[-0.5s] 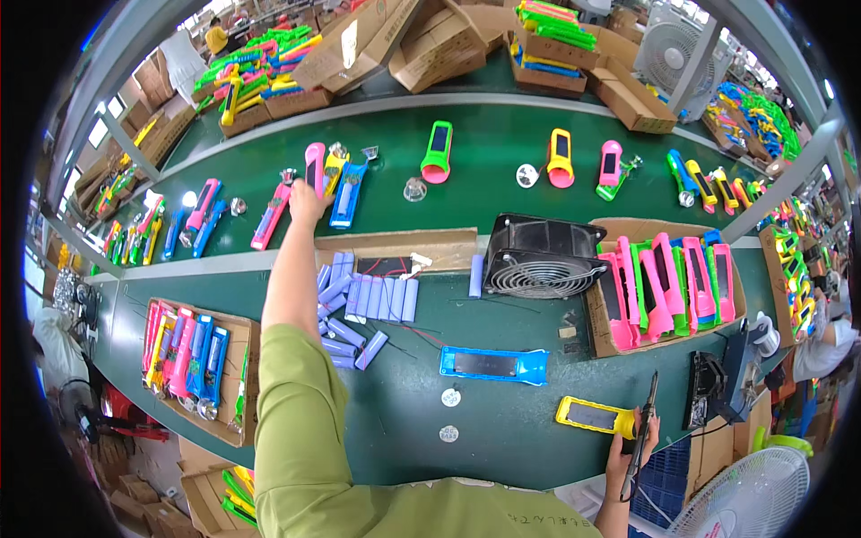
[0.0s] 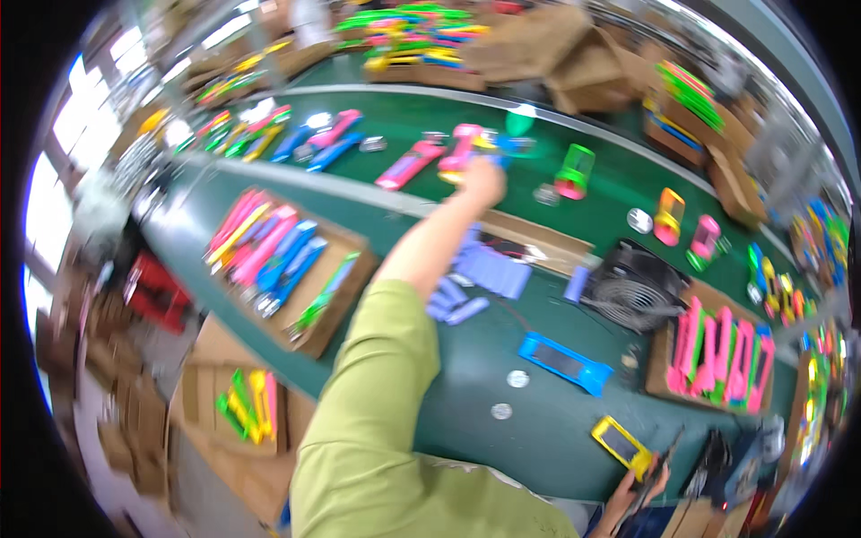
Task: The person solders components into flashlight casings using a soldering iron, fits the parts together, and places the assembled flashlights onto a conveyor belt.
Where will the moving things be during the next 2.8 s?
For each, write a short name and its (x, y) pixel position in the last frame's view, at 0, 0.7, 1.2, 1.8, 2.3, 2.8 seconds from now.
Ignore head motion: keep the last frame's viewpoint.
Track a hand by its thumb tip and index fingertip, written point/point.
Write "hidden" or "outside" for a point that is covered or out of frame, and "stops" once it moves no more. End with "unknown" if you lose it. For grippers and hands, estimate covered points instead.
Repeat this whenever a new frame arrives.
blue flashlight casing with battery and circuit board: (502, 152) (509, 450) (493, 442) (497, 451) stops
yellow casing with solar panel: (623, 445) (625, 440) (604, 432) (537, 439) stops
soldering iron: (654, 473) (645, 480) (618, 484) (582, 480) (586, 452) (586, 458)
left hand: (496, 177)/(491, 174) (477, 466)/(512, 430) (519, 468)/(530, 465) (505, 413)/(509, 412) (503, 420)/(502, 418) (504, 417)/(502, 415)
right hand: (637, 474)/(664, 466) (634, 475)/(651, 464) (610, 475)/(625, 470) (564, 470)/(579, 464) (564, 444)/(566, 439) (567, 452)/(572, 446)

